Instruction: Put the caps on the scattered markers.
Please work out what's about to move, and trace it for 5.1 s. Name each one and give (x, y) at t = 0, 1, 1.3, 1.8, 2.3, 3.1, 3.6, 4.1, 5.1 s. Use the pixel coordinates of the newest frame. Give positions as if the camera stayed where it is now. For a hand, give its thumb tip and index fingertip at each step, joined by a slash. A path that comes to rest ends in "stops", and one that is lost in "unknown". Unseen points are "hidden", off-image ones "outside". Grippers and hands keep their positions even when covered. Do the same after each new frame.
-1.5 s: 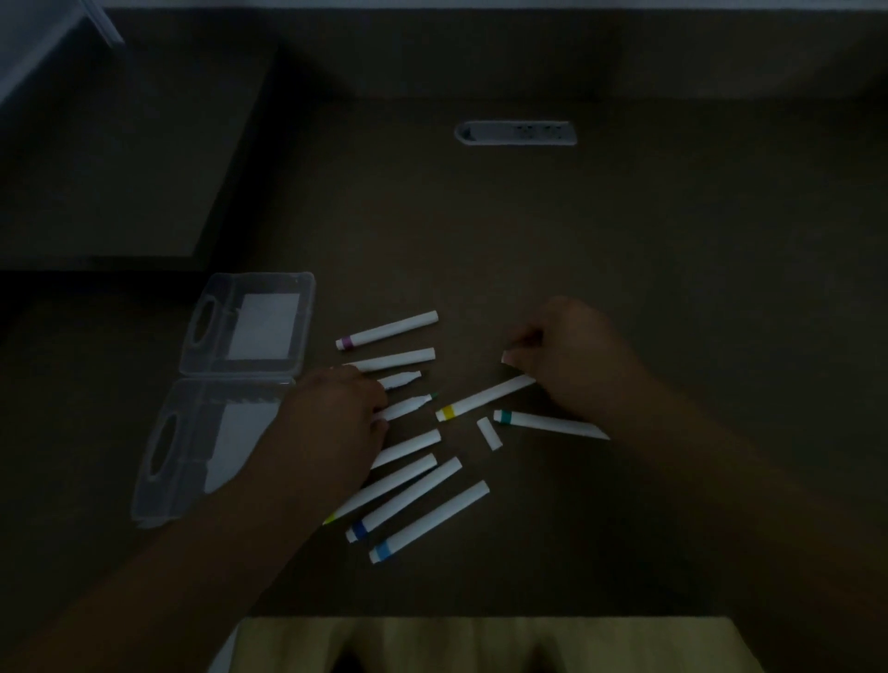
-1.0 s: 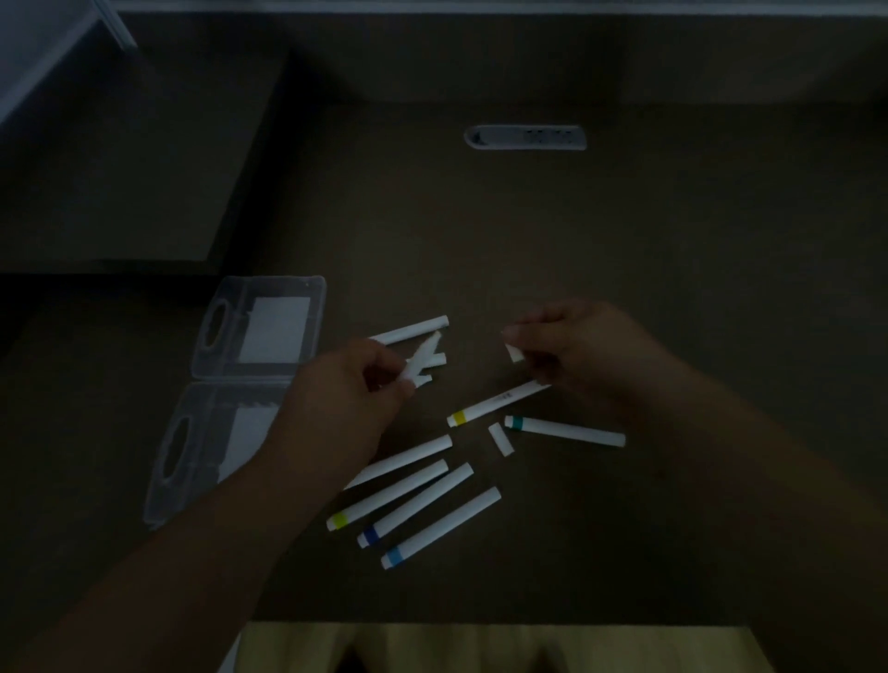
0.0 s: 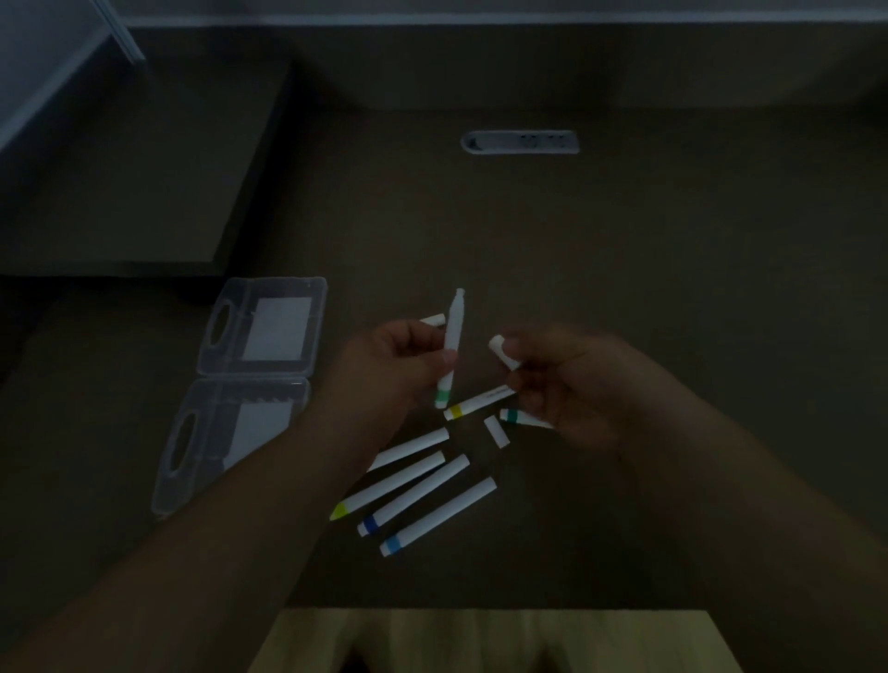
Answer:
white marker with light green band: (451, 348) (470, 382) (422, 378) (381, 423) (378, 432) stops
white marker with brown band: (392, 384) (392, 384) (392, 384) (392, 384) (392, 384) (392, 384) (398, 387) (439, 336) (441, 394)
white cap with brown end: (497, 432) (497, 432) (497, 432) (492, 427) (487, 437) (513, 453) (507, 456) (494, 390) (489, 344)
left hand: (449, 356)/(455, 341) (461, 387)/(476, 383) (408, 383)/(419, 370) (371, 426)/(379, 408) (335, 412)/(340, 391) (351, 385)/(353, 374) (396, 386)/(396, 374) (437, 342)/(445, 336) (445, 404)/(450, 391)
right hand: (504, 351)/(492, 341) (503, 361)/(485, 333) (573, 333)/(565, 321) (492, 438)/(488, 419) (495, 434)/(494, 441) (511, 472)/(506, 444) (500, 467)/(487, 437) (490, 385)/(475, 387) (495, 337)/(485, 334)

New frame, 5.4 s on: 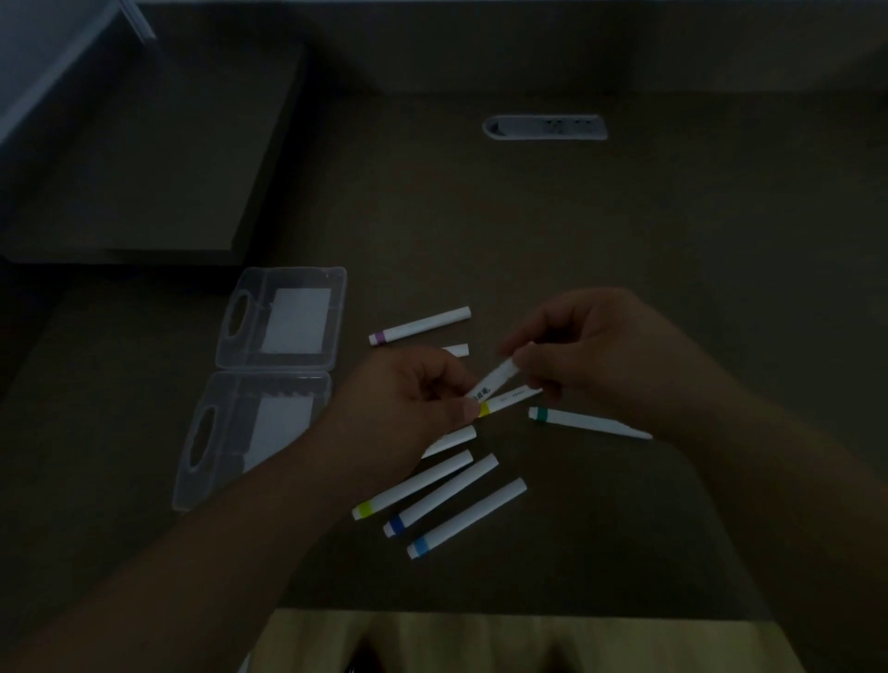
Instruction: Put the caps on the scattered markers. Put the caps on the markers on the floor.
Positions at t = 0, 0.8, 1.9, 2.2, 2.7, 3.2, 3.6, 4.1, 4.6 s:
white marker with brown band: (483, 390) (415, 379) (407, 420) (407, 420) (407, 420) hidden hidden hidden hidden
left hand: (481, 403)/(487, 394) (403, 391)/(411, 381) (524, 447)/(499, 358) (617, 496)/(553, 408) outside/(753, 638) outside unknown
right hand: (510, 351)/(502, 352) (571, 384)/(568, 365) (600, 462)/(605, 394) (638, 484)/(657, 404) outside outside unknown

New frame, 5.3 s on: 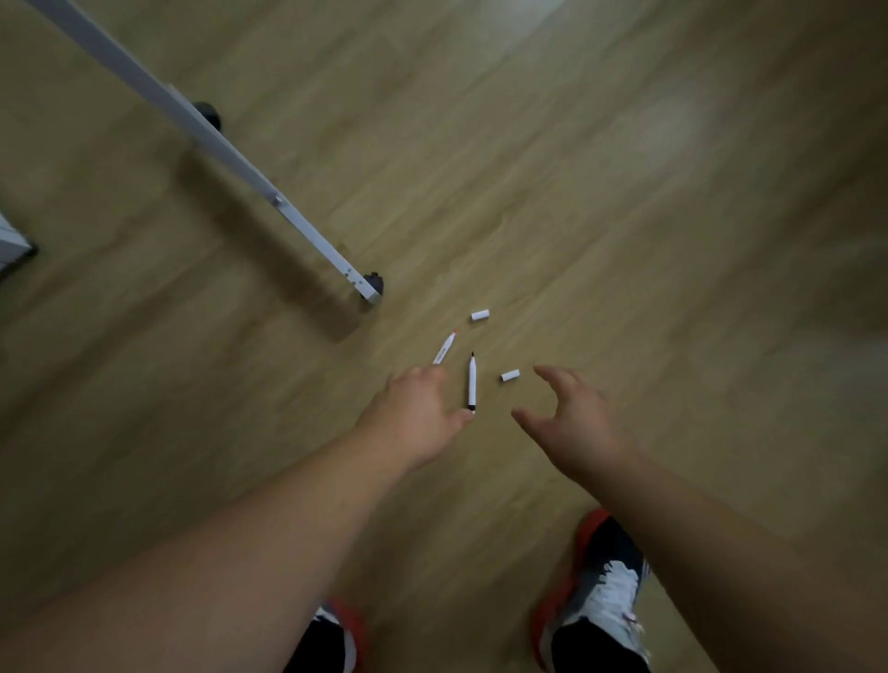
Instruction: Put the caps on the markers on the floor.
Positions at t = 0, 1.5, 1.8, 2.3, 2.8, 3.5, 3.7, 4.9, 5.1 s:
white marker with black band: (472, 383) (481, 354) (485, 339) (486, 337) (485, 337) (500, 377) (502, 372) (484, 377) (486, 376)
white cap with black end: (509, 375) (506, 364) (507, 363) (502, 362) (502, 360) (516, 328) (511, 338) hidden hidden
left hand: (473, 412)/(443, 383) (482, 341)/(477, 343) (487, 326)/(481, 328) (490, 322)/(485, 326) (489, 323)/(483, 326) (508, 364)/(500, 362) (506, 362)/(500, 362) (444, 355)/(436, 354) (444, 347)/(438, 354)
right hand: (514, 409)/(536, 365) (500, 356)/(503, 359) (496, 356)/(500, 365) (494, 371)/(498, 363) (498, 370)/(498, 361) (509, 333)/(512, 325) (506, 345)/(508, 340) (485, 349)/(494, 349) (490, 332)/(498, 326)

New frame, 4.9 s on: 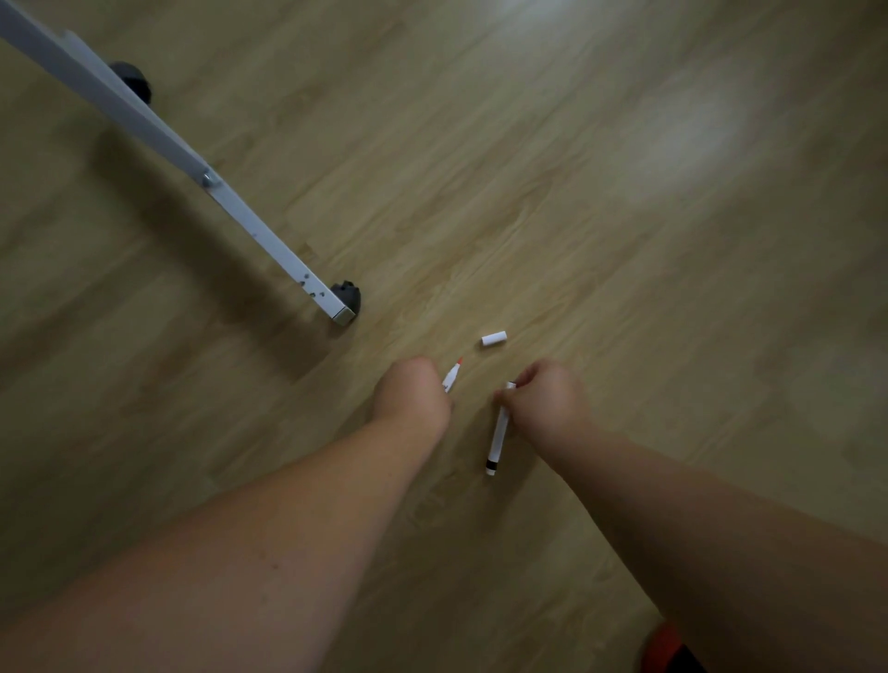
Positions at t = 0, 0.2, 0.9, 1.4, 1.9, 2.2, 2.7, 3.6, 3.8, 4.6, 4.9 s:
white marker with black band: (501, 429) (505, 427) (505, 427) (505, 427) (505, 427) (505, 427) (505, 427) (505, 427) (505, 428) (494, 401) (566, 346)
white marker with red band: (450, 380) (449, 372) (447, 318) (461, 305) (464, 324) (464, 346) (475, 376) (470, 392) (454, 395) (433, 385) (448, 329)
white cap with red end: (493, 339) (493, 339) (505, 323) (525, 349) (513, 364) (517, 330) (507, 308) (489, 347) hidden hidden hidden
left hand: (444, 394)/(432, 394) (443, 384)/(435, 394) (452, 318)/(444, 318) (466, 305)/(459, 307) (471, 325)/(462, 322) (470, 347)/(461, 339) (484, 382)/(477, 369) (472, 399)/(469, 395) (459, 396)/(451, 394) (438, 387)/(430, 384) (458, 331)/(450, 329)
right hand: (501, 386)/(514, 386) (507, 362)/(519, 353) (495, 328)/(502, 328) (507, 341)/(511, 354) (496, 356)/(501, 370) (509, 337)/(514, 344) (514, 314)/(504, 307) (487, 366)/(480, 335) (523, 394)/(530, 414) (486, 403)/(498, 405) (564, 344)/(576, 345)

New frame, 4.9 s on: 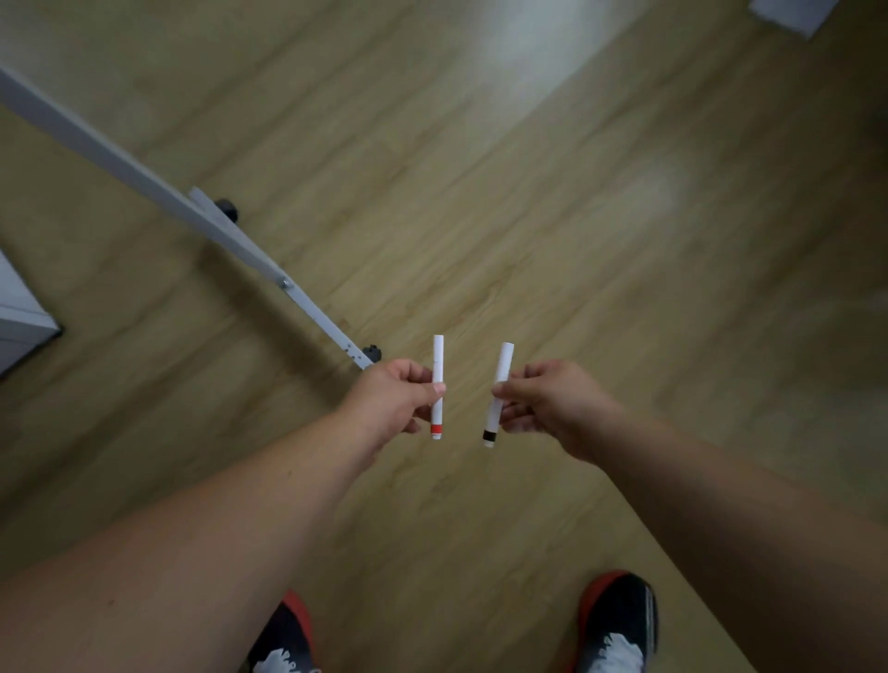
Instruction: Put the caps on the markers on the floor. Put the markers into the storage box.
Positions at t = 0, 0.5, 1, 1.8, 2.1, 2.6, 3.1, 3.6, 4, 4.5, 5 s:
white marker with black band: (498, 394) (732, 63) hidden hidden hidden hidden hidden hidden hidden hidden hidden
white marker with red band: (437, 387) (367, 211) hidden hidden hidden hidden hidden hidden hidden hidden hidden
left hand: (442, 388)/(439, 387) (383, 230)/(364, 229) unknown
right hand: (492, 395)/(499, 395) (656, 123)/(687, 146) unknown

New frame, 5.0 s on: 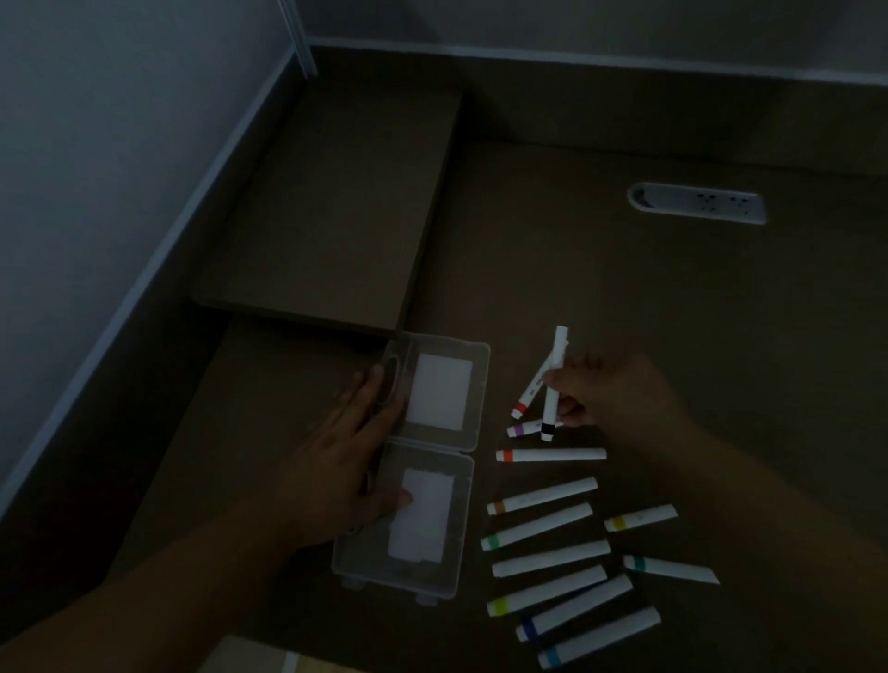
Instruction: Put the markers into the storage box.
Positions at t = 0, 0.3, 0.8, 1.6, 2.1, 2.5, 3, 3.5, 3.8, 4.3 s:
white marker with black band: (555, 383) (576, 393) (600, 372) (580, 362) (581, 368) stops
white marker with red band: (534, 387) (534, 387) (534, 387) (534, 387) (534, 387) (586, 380) (600, 379) (552, 372) stops
clear plastic storage box: (419, 455) (482, 447) (525, 434) stops
left hand: (413, 494)/(401, 386) (482, 487)/(457, 378) (515, 460)/(490, 367) (506, 454)/(482, 364) (504, 452)/(483, 364) (504, 452)/(481, 365) stops
right hand: (546, 378)/(547, 374) (557, 387)/(558, 385) (572, 364)/(574, 368) (553, 367)/(567, 361) (556, 363)/(563, 356) (583, 369)/(594, 369) (581, 365)/(593, 364) (536, 355)/(548, 352) stops

